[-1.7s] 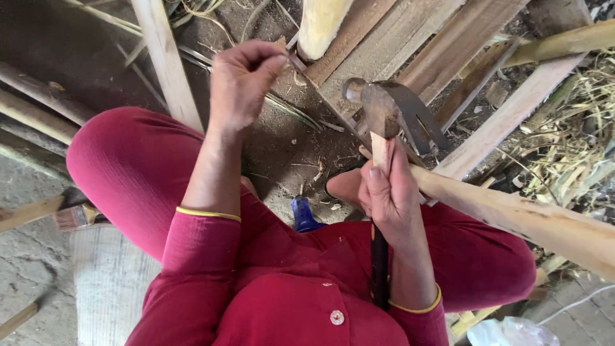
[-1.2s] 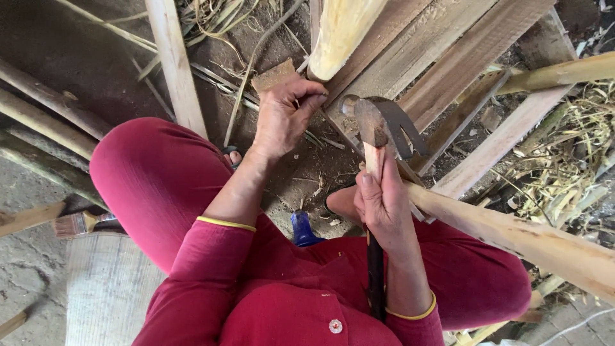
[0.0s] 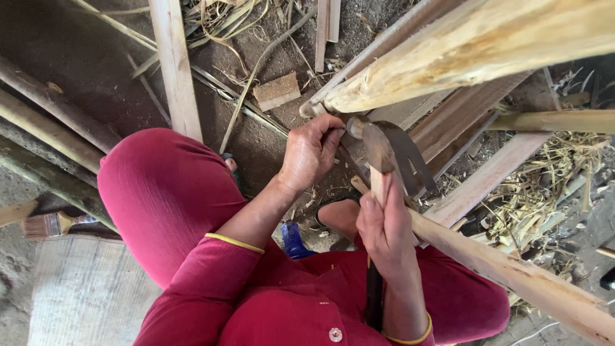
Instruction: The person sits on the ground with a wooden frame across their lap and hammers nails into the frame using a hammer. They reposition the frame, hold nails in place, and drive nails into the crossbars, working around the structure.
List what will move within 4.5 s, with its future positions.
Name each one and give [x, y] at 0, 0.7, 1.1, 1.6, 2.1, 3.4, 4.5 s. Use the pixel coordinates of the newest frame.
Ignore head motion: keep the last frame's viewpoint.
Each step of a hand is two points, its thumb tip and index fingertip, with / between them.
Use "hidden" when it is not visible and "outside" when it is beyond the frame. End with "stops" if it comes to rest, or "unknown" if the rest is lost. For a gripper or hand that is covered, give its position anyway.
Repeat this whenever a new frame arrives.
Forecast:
left hand: [339, 133]/[343, 129] [335, 132]/[340, 128] [333, 128]/[338, 126] [329, 129]/[332, 123] [320, 115]/[320, 111] [334, 124]/[320, 108] [340, 119]/[314, 102]
right hand: [366, 199]/[376, 168] [377, 197]/[384, 167] [369, 193]/[374, 161] [362, 189]/[367, 163] [380, 197]/[376, 174] [365, 201]/[371, 176] [365, 193]/[372, 169]

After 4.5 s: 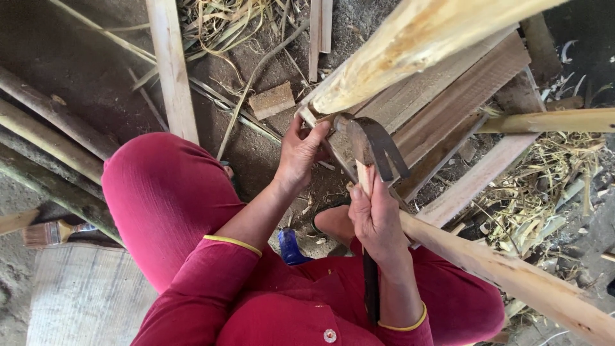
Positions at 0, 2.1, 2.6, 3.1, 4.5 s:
wooden chair frame: [428, 120] [400, 108] [402, 110] [401, 117] [410, 117]
left hand: [332, 121]/[308, 106] [311, 158]/[315, 160] [307, 152]/[309, 153] [310, 155]/[310, 158] [286, 85]/[294, 80]
right hand: [356, 188]/[363, 166] [547, 320]/[579, 306] [355, 183]/[379, 150] [344, 191]/[362, 153] [553, 302]/[612, 292]

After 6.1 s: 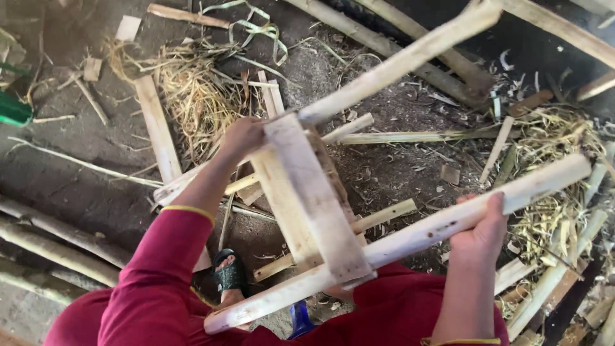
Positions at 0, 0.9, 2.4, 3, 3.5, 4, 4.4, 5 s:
claw hammer: hidden hidden hidden [403, 330] [467, 334] [601, 340] [384, 197] [327, 184]
wooden chair frame: [312, 197] [329, 191] [335, 200] [318, 179] [337, 212] [329, 208] [328, 211] [327, 221]
left hand: [260, 134]/[266, 130] [290, 113]/[293, 115] [311, 131]/[312, 127] [296, 116]/[301, 116] [302, 138]/[303, 131] [300, 138]/[300, 134] [305, 142]/[306, 139] [306, 147]/[306, 147]
right hand: [504, 194]/[499, 196] [434, 224]/[415, 221] [538, 330]/[570, 312] outside/[426, 344] [426, 258]/[422, 254] [577, 322]/[569, 341] [386, 206]/[384, 164] [336, 185]/[345, 155]

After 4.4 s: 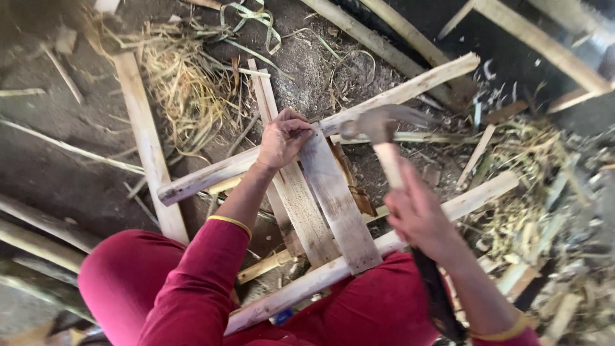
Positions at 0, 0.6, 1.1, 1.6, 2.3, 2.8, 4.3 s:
claw hammer: [396, 183] [340, 169] [343, 164] [347, 163] [345, 160] [341, 161] [340, 161]
left hand: [311, 132]/[313, 129] [313, 136]/[313, 136] [312, 134]/[313, 132] [312, 132]/[313, 128] [313, 134]/[314, 131] [314, 132]/[313, 133] [294, 152]/[306, 128]
right hand: [393, 193]/[393, 155] [346, 172]/[354, 145] [345, 173]/[352, 145] [350, 170]/[358, 141] [347, 169]/[352, 141] stops

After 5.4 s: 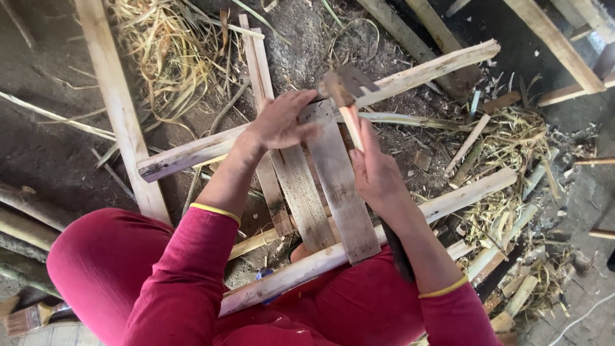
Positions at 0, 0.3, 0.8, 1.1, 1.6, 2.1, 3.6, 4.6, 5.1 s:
claw hammer: [357, 139] [367, 139] [370, 138] [363, 142] [357, 145] [360, 146] [367, 171] [365, 149] [355, 157]
left hand: [323, 132]/[319, 94] [317, 124]/[321, 95] [307, 150]/[321, 93] [295, 133]/[308, 102] [307, 138]/[316, 97] [317, 120]/[321, 100] [333, 119]/[323, 109] [328, 118]/[334, 112] [327, 116]/[327, 112]
right hand: [357, 149]/[366, 115] [364, 150]/[372, 116] [364, 151]/[376, 116] [360, 154]/[368, 122] [352, 154]/[359, 122] [359, 155]/[368, 121] [361, 178]/[378, 152] [358, 154]/[375, 124] [352, 160]/[366, 131]

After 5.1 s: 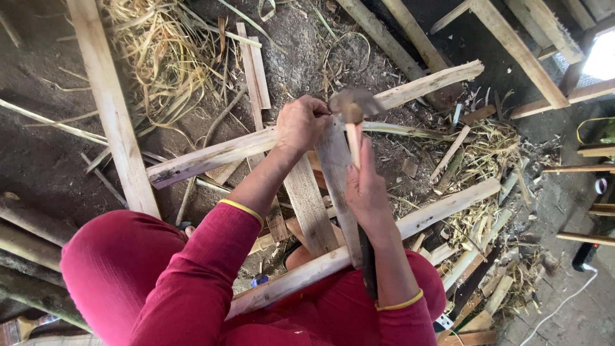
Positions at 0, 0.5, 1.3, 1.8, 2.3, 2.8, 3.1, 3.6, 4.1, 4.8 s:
claw hammer: [356, 159] [356, 159] [353, 156] [354, 155] [353, 159] [346, 163] [506, 190] [522, 215] [481, 213] [360, 138]
wooden chair frame: [329, 192] [327, 190] [327, 189] [328, 189] [324, 191] [321, 192] [335, 180] [321, 168] [327, 174] [326, 179]
left hand: [325, 118]/[325, 115] [304, 152]/[318, 99] [318, 140]/[316, 110] [321, 131]/[319, 108] [320, 130]/[319, 110] [317, 130]/[317, 109] [318, 124]/[322, 93] [394, 198]/[387, 193] [385, 204]/[364, 197] [301, 124]/[313, 90]
right hand: [353, 162]/[367, 134] [355, 166]/[369, 138] [353, 164]/[369, 134] [352, 163]/[366, 135] [351, 166]/[366, 136] [350, 175]/[362, 143] [485, 193]/[505, 158] [514, 231]/[535, 192] [482, 225]/[492, 191] [359, 146]/[371, 112]

